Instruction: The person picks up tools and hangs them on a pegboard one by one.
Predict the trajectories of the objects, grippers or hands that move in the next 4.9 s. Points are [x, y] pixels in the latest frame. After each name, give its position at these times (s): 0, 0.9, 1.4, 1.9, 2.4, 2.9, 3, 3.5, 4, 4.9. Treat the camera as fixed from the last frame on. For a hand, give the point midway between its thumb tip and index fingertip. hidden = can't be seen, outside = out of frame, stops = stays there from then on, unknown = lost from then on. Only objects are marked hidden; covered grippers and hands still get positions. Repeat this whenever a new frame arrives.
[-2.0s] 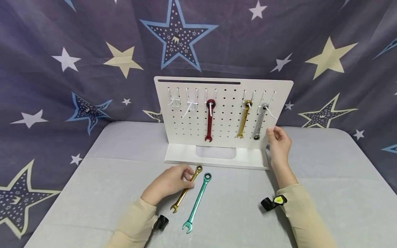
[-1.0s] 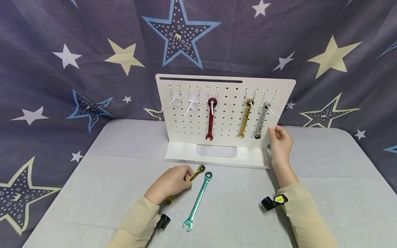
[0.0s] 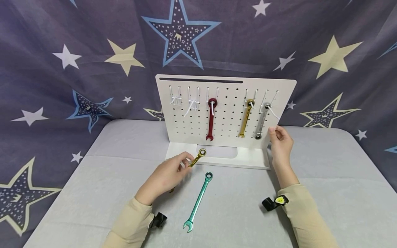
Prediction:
gold combination wrench: [186, 171] [185, 153] [183, 147] [181, 141] [182, 137] [186, 132] [186, 131] [190, 126] [192, 124] [192, 120]
left hand: [189, 165] [185, 147] [183, 143] [180, 137] [180, 132] [184, 126] [185, 125] [188, 120] stops

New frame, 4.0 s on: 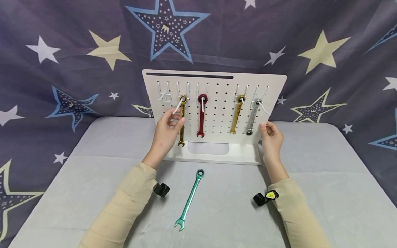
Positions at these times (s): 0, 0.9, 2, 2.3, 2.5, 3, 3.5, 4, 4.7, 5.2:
green combination wrench: [190, 200] [190, 200] [190, 200] [190, 200] [190, 200] [190, 200] [190, 200] [191, 199] [181, 191] [177, 190]
left hand: [180, 115] [179, 117] [184, 138] [187, 148] [187, 155] [190, 172] [193, 178] [193, 186] [184, 184] [181, 185]

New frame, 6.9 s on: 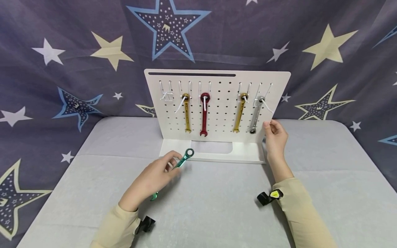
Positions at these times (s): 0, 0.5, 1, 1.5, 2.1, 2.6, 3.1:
green combination wrench: [171, 175] [165, 162] [163, 155] [158, 147] [160, 128] [165, 123] [168, 118]
left hand: [178, 165] [169, 150] [163, 143] [157, 135] [158, 117] [163, 112] [165, 108]

